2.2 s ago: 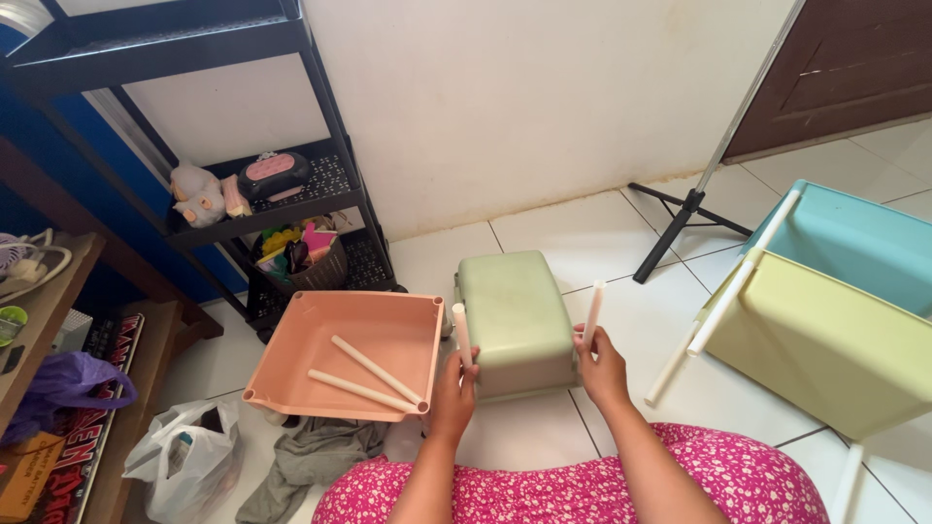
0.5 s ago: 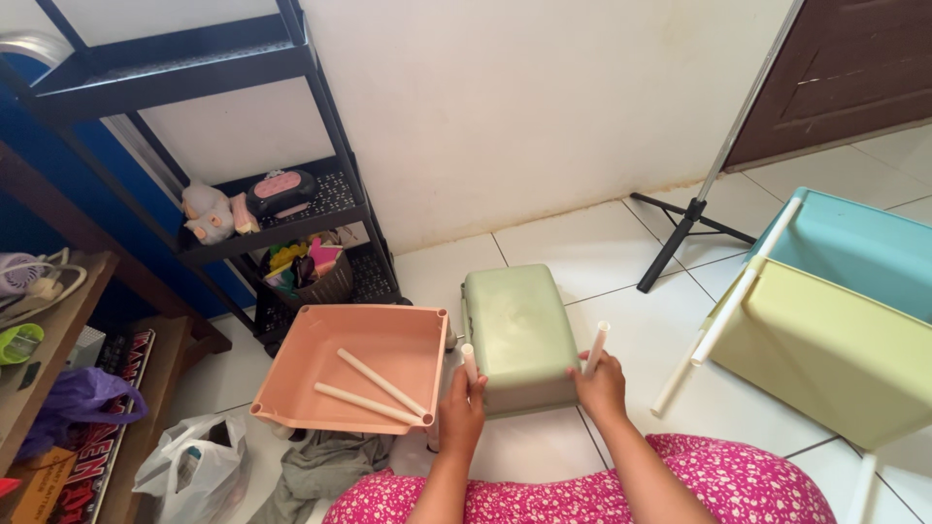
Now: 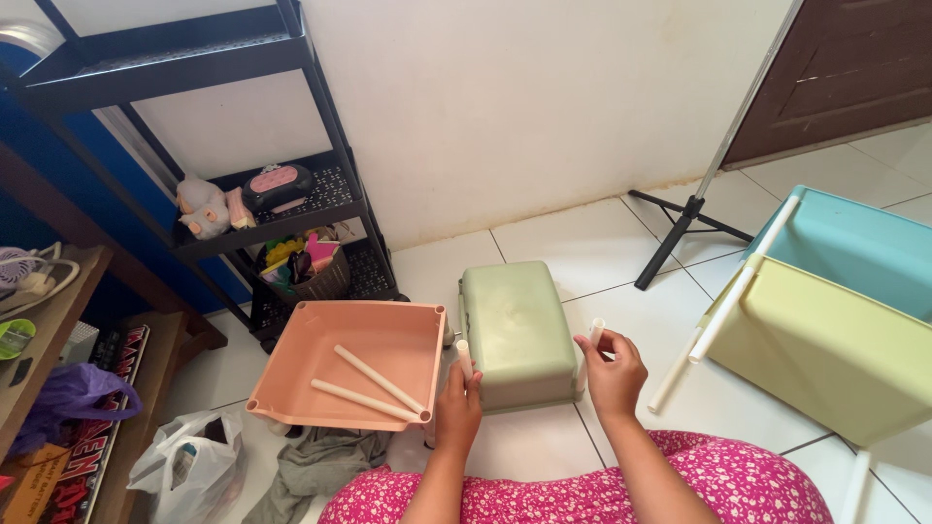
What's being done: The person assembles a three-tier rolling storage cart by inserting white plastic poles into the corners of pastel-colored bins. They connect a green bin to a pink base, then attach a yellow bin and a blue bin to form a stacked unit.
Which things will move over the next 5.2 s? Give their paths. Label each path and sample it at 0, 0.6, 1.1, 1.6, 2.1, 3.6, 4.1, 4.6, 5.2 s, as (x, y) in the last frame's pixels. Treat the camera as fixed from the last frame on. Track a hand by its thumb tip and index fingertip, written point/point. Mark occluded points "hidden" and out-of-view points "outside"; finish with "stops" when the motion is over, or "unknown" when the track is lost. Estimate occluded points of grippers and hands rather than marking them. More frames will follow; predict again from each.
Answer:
pink wheeled bin: (355, 364) (355, 364) (355, 364) (355, 364) (355, 364) (355, 364) (355, 364) (339, 362) (333, 369)
white plastic pole: (590, 355) (586, 355) (588, 355) (586, 356) (589, 355) (584, 349) (578, 354) (559, 352) (548, 326)
white plastic pole: (467, 371) (464, 369) (463, 368) (461, 367) (463, 367) (457, 368) (457, 365) (433, 361) (470, 371)
left hand: (477, 375)/(468, 362) (475, 374)/(464, 365) (474, 373)/(462, 365) (474, 373)/(462, 366) (475, 374)/(462, 364) (469, 373)/(459, 364) (467, 372)/(454, 361) (448, 368)/(434, 358) (482, 373)/(469, 360)
right hand: (580, 337)/(597, 334) (575, 340)/(592, 341) (579, 340)/(584, 323) (575, 338)/(588, 330) (583, 333)/(594, 329) (571, 359)/(576, 360) (566, 378)/(565, 361) (545, 371)/(550, 366) (546, 358)/(549, 352)

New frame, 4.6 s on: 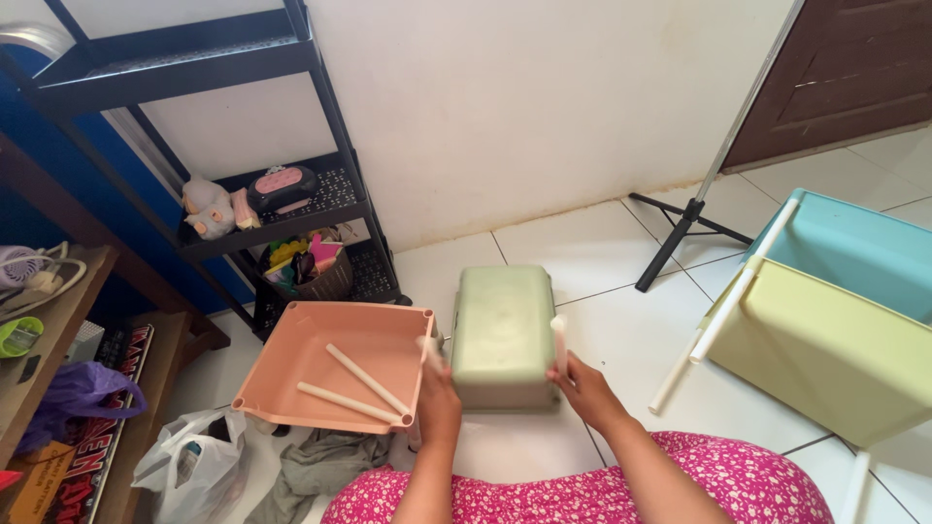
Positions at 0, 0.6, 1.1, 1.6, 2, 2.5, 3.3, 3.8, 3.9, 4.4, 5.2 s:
white plastic pole: (561, 355) (550, 328) (542, 336) (451, 326) (372, 346) (387, 373) (383, 365) stops
white plastic pole: (435, 364) (472, 373) stops
left hand: (450, 371)/(437, 361) (484, 376)/(471, 363) (517, 401)/(504, 384) (483, 385)/(469, 374) (420, 368)/(403, 357) (428, 365)/(411, 352) (479, 381)/(477, 366) (485, 380)/(474, 369) (487, 379)/(474, 370) (481, 387)/(476, 370) (491, 381)/(468, 383)
right hand: (548, 374)/(553, 369) (548, 361)/(551, 355) (524, 376)/(524, 347) (527, 376)/(514, 363) (529, 382)/(518, 379) (527, 383)/(518, 380) (514, 398)/(506, 377) stops

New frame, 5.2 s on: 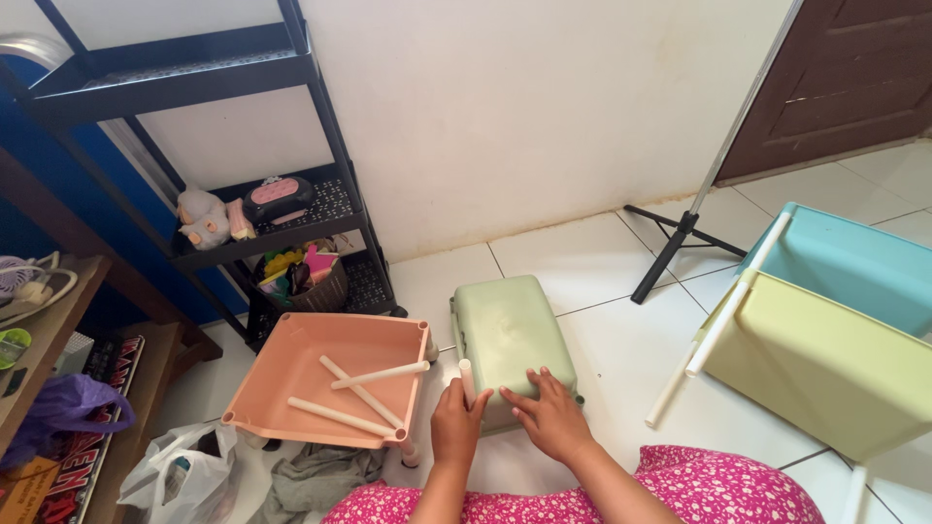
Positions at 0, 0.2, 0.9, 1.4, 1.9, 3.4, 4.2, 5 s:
white plastic pole: (469, 389) (470, 387) (471, 388) (473, 388) (476, 388) (478, 382) (367, 362) (362, 358)
left hand: (490, 393)/(466, 394) (490, 400)/(465, 398) (483, 404)/(470, 395) (484, 412)/(474, 401) (481, 406)/(474, 396) (481, 393)/(477, 393) (420, 379)/(390, 365) (426, 364)/(379, 357)

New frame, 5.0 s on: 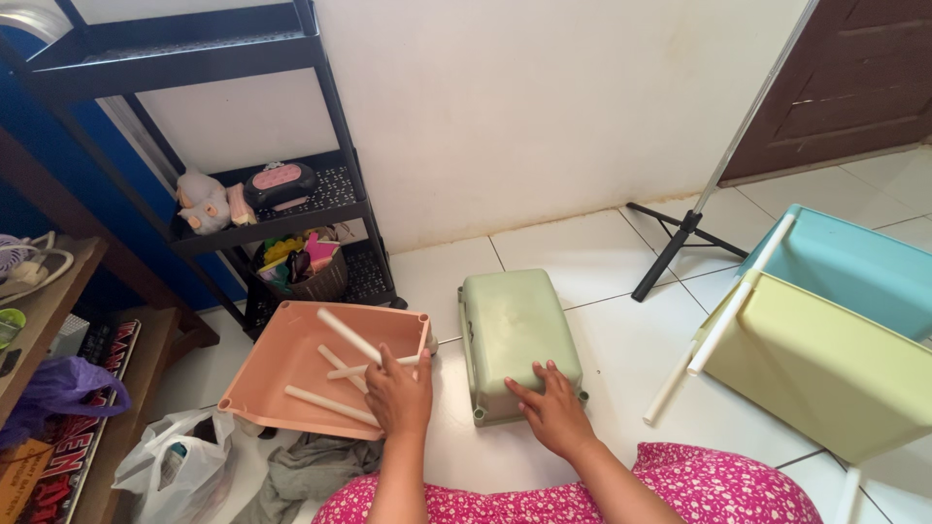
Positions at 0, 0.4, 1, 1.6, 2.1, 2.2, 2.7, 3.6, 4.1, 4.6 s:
green plastic bin: (520, 342) (520, 342) (519, 341) (518, 341) (517, 343) (516, 340) (521, 335) (507, 335) (521, 330) (500, 334)
white plastic pole: (364, 346) (369, 362) (346, 378) stops
left hand: (427, 355)/(380, 346) (417, 354)/(373, 360) (417, 356)/(383, 359) (415, 352)/(410, 364) (477, 385)/(473, 371) (478, 384)/(472, 386) (492, 379)/(482, 372) (530, 429)/(522, 404) (519, 406)/(513, 387) (522, 407)/(523, 378)

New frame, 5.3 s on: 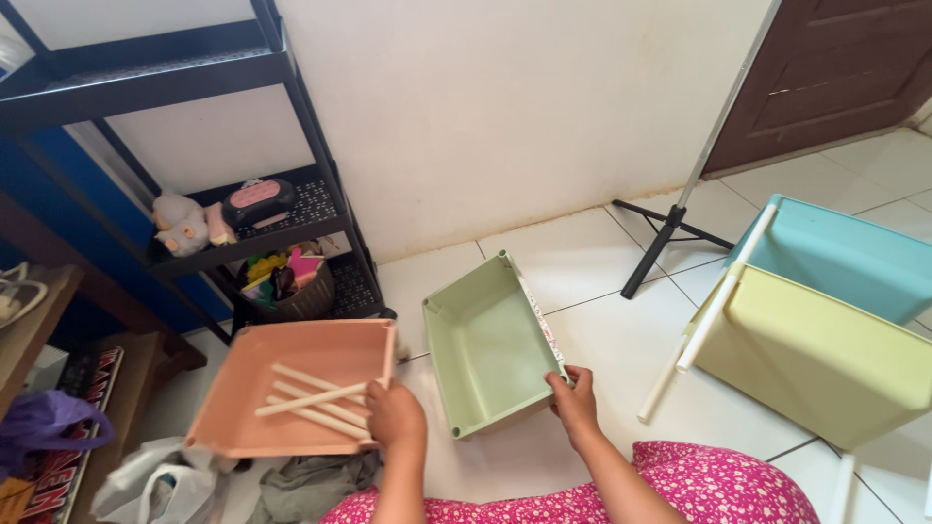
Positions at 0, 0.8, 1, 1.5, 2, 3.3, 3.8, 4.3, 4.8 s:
green plastic bin: (492, 346) (495, 325) (527, 325) (532, 451) stops
joined yellow and blue bins: (815, 317) (815, 317) (815, 317) (799, 325) (825, 309) (524, 255) (483, 256) (488, 269) (491, 273)
white plastic pole: (708, 322) (708, 322) (708, 322) (678, 321) (675, 337) (446, 370) (413, 362) (418, 363) (429, 385)
left hand: (397, 386)/(389, 386) (481, 389)/(486, 370) (510, 373)/(513, 344) (664, 357)/(653, 328) (665, 370)/(663, 368) (454, 399)/(463, 383) (420, 371)/(416, 357) (421, 345)/(409, 339) (419, 341)/(422, 348)
right hand: (547, 374)/(565, 368) (557, 375)/(569, 353) (683, 347)/(700, 324) (885, 414)/(910, 427) (921, 460)/(915, 454) (659, 344)/(657, 326) (605, 341)/(601, 326) (598, 356)/(599, 341) (605, 362)/(609, 331)

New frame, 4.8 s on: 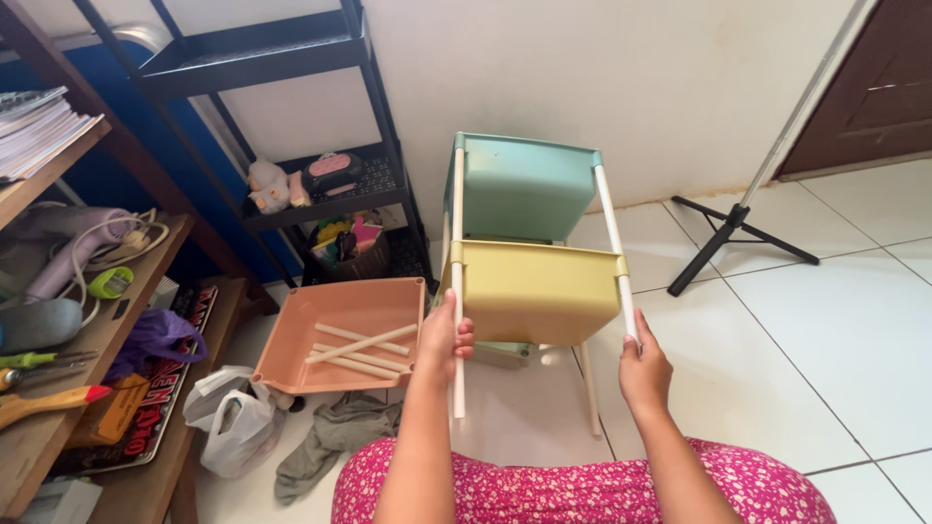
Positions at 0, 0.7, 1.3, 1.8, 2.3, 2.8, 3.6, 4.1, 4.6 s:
joined yellow and blue bins: (529, 245) (549, 238) (552, 239) (553, 239) (570, 239) (571, 240) (566, 243) (564, 237) (556, 240)
white plastic pole: (459, 338) (470, 297) (471, 303) (471, 298) (472, 306) (424, 314) (353, 361) (356, 372) (356, 372)
left hand: (454, 297)/(456, 304) (498, 284)/(459, 270) (501, 286)/(468, 287) (494, 286)/(461, 273) (500, 274)/(470, 276) (429, 300)/(421, 293) (394, 329)/(384, 322) (551, 279)/(555, 255) (585, 303)/(562, 251)
right hand: (630, 339)/(638, 311) (635, 342)/(643, 314) (638, 341)/(646, 312) (637, 341)/(645, 314) (641, 342)/(652, 315) (642, 344)/(655, 321) (634, 340)/(646, 327) (632, 337)/(638, 321) (639, 334)/(647, 326)

